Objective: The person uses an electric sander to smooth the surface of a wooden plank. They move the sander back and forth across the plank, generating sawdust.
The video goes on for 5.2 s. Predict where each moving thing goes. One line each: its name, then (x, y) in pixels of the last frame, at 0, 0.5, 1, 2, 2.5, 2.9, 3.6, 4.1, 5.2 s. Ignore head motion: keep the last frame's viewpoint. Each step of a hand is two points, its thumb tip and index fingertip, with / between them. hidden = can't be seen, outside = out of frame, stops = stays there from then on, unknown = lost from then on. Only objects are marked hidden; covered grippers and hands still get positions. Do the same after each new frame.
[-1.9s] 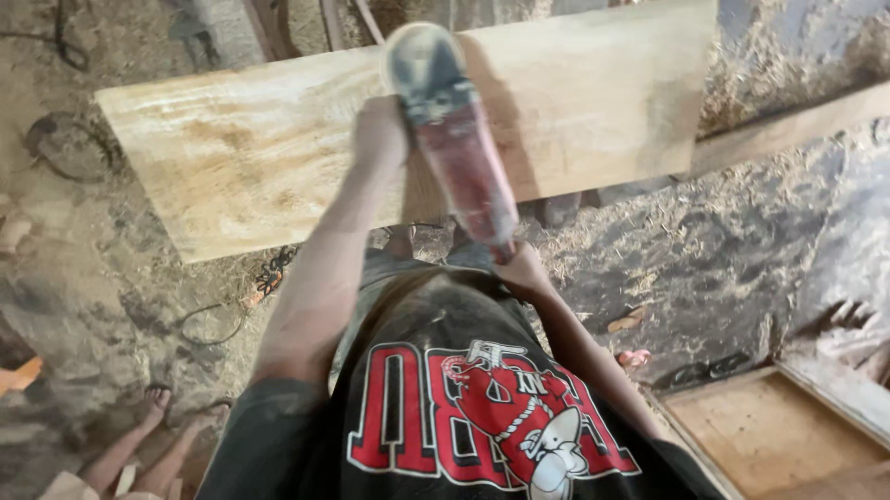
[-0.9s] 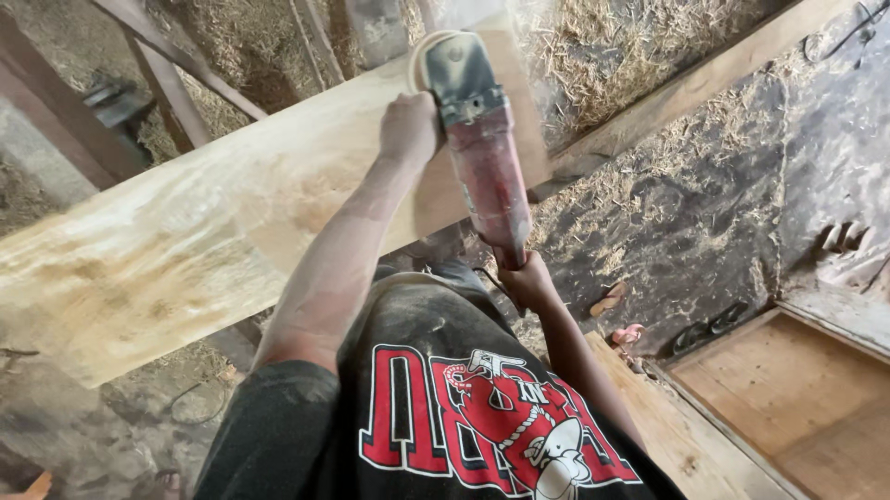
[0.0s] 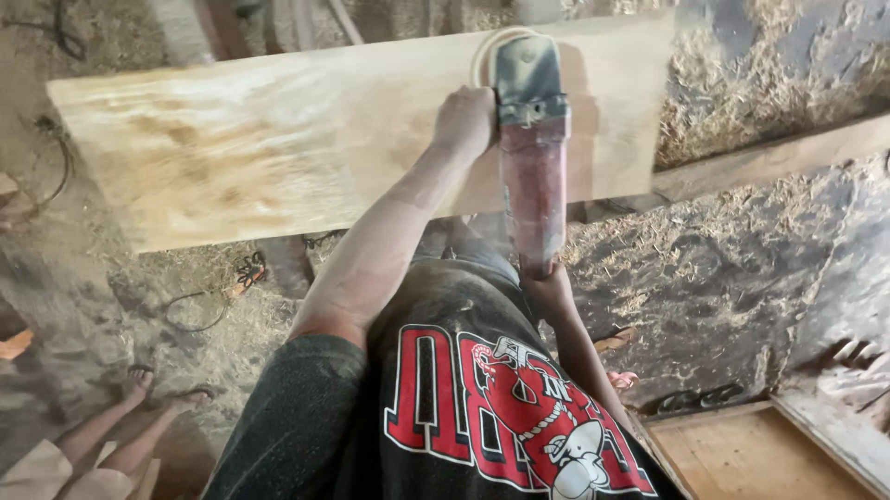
red electric disc sander: (533, 150) (444, 148) (476, 165) (616, 179) (550, 164) (423, 154) (544, 166) (645, 164) (440, 165)
left hand: (495, 108)/(490, 111) (394, 132)/(394, 134) (442, 140)/(438, 140) (587, 129)/(585, 139) (511, 128)/(509, 132) (372, 138)/(372, 139) (503, 142)/(502, 146) (611, 111)/(604, 112) (395, 145)/(392, 144)
right hand: (524, 275)/(526, 278) (480, 275)/(499, 259) (508, 287)/(513, 279) (578, 299)/(580, 297) (537, 283)/(540, 284) (472, 272)/(487, 256) (547, 289)/(551, 292) (600, 287)/(603, 289) (487, 283)/(493, 279)

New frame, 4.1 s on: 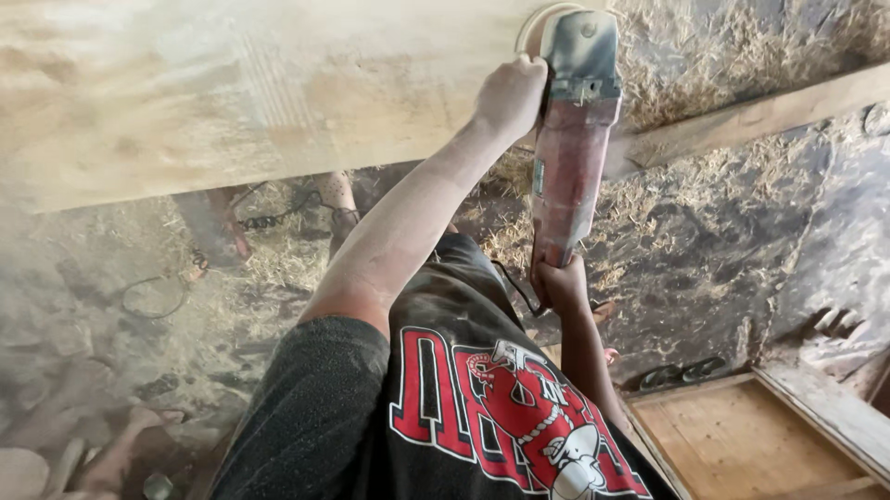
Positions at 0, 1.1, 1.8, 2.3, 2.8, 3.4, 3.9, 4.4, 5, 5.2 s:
red electric disc sander: (574, 133) (356, 147) (570, 174) (429, 194) (535, 199) (482, 198) (387, 204) (400, 243) (529, 229) (577, 211)
left hand: (536, 76)/(529, 78) (298, 129)/(295, 128) (528, 118)/(528, 123) (394, 181)/(394, 176) (493, 161)/(490, 169) (435, 166)/(434, 171) (325, 191)/(328, 191) (358, 241)/(356, 242) (485, 193)/(485, 201) (535, 165)/(532, 170)
right hand: (538, 267)/(540, 269) (421, 270)/(430, 265) (528, 300)/(526, 303) (483, 314)/(486, 303) (523, 320)/(526, 327) (493, 313)/(495, 319) (444, 316)/(452, 309) (457, 350)/(457, 338) (515, 340)/(519, 349) (538, 333)/(538, 333)

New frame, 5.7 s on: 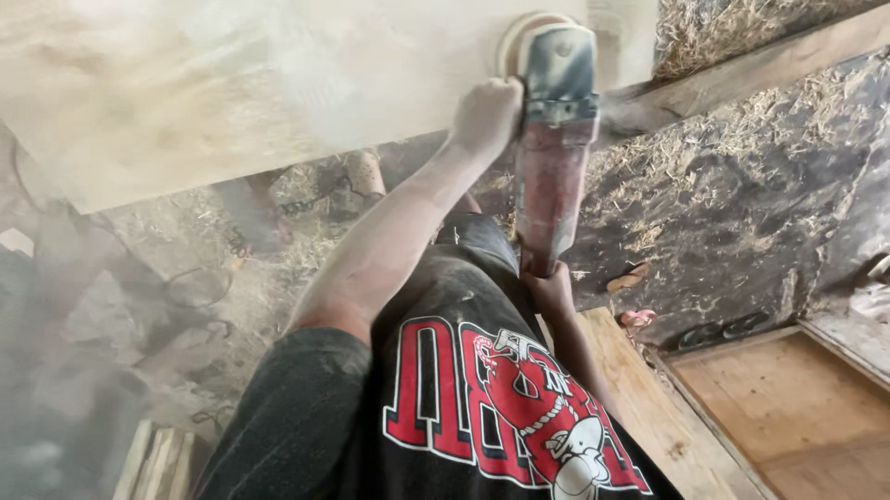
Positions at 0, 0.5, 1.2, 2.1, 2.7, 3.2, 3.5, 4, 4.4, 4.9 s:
red electric disc sander: (555, 142) (414, 176) (527, 150) (478, 127) (433, 126) (392, 142) (513, 144) (370, 135) (508, 119) (528, 85)
left hand: (510, 94)/(509, 98) (361, 163)/(361, 157) (478, 117)/(475, 125) (421, 102)/(421, 104) (368, 102)/(370, 103) (332, 123)/(340, 131) (456, 105)/(455, 109) (321, 128)/(316, 125) (459, 88)/(459, 100) (480, 34)/(477, 45)
right hand: (525, 277)/(527, 275) (464, 293)/(467, 284) (521, 272)/(527, 283) (492, 254)/(499, 271) (463, 251)/(473, 247) (458, 254)/(468, 255) (502, 263)/(505, 271) (458, 237)/(464, 226) (525, 242)/(527, 243) (514, 220)/(515, 222)

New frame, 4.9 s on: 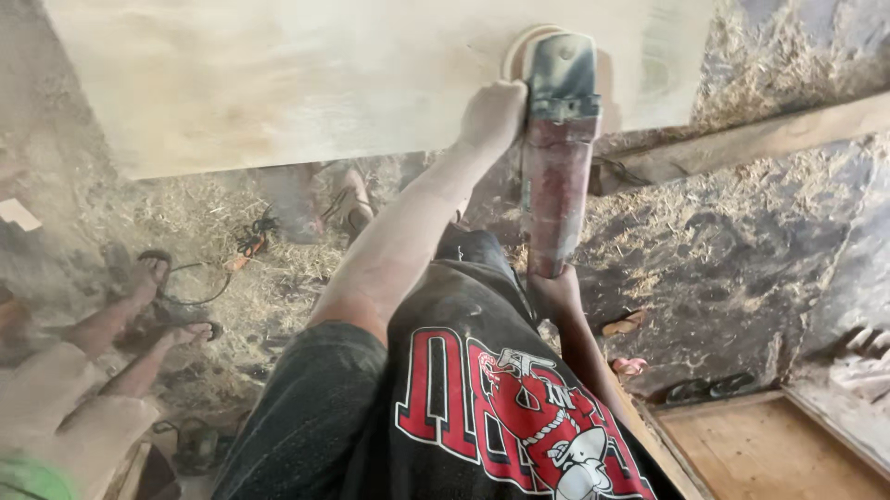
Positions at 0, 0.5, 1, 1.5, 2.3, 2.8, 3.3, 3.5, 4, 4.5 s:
red electric disc sander: (559, 149) (456, 140) (342, 170) (533, 175) (473, 116) (320, 148) (479, 165) (542, 163) (526, 111) (394, 96)
left hand: (519, 97)/(514, 106) (397, 111)/(396, 110) (293, 163)/(288, 162) (489, 140)/(488, 140) (418, 85)/(418, 82) (276, 136)/(272, 138) (438, 140)/(429, 140) (504, 121)/(499, 124) (483, 61)/(481, 66) (339, 67)/(338, 64)
right hand: (530, 274)/(531, 275) (472, 269)/(482, 264) (424, 280)/(436, 267) (524, 301)/(526, 302) (486, 255)/(496, 248) (408, 260)/(425, 250) (497, 288)/(504, 287) (525, 288)/(527, 297) (508, 256)/(514, 250) (439, 236)/(455, 226)

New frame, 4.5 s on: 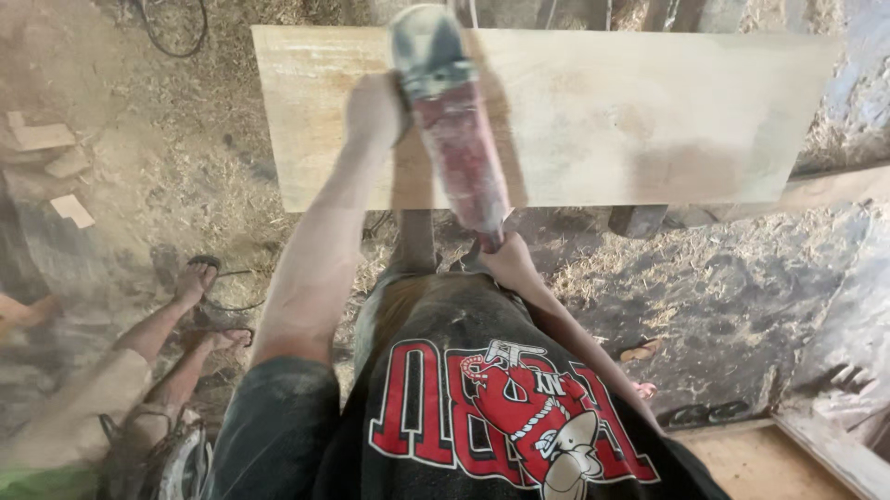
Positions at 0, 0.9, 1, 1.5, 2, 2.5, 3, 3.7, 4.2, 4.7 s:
red electric disc sander: (451, 122) (535, 126) (559, 133) (409, 125) (497, 151) (686, 172) (537, 144) (407, 130) (431, 145) (565, 153)
left hand: (403, 95)/(401, 92) (490, 80)/(488, 86) (512, 79)/(511, 86) (366, 106)/(356, 98) (453, 123)/(451, 119) (658, 105)/(653, 112) (492, 99)/(491, 104) (361, 107)/(360, 103) (382, 117)/(385, 116) (523, 93)/(522, 104)
right hand: (482, 255)/(497, 245) (522, 257)/(524, 262) (532, 261)/(531, 265) (456, 254)/(464, 242) (513, 280)/(515, 279) (622, 287)/(625, 287) (527, 274)/(529, 279) (450, 264)/(458, 258) (460, 269)/(473, 268) (538, 284)/(538, 284)

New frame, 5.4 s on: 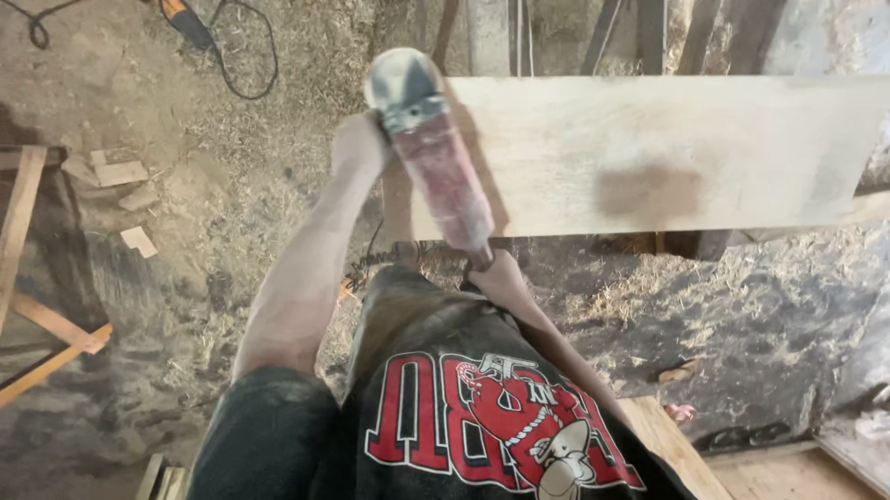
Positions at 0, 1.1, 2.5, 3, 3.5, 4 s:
red electric disc sander: (431, 153) (593, 154) (639, 174) (538, 171) (462, 179) (491, 185)
left hand: (379, 131)/(385, 136) (554, 103)/(551, 112) (605, 110)/(601, 115) (491, 135)/(489, 139) (410, 149)/(414, 153) (450, 157)/(450, 163)
right hand: (475, 276)/(481, 269) (564, 282)/(564, 283) (585, 282)/(588, 287) (537, 277)/(542, 284) (484, 291)/(497, 275) (517, 294)/(525, 298)

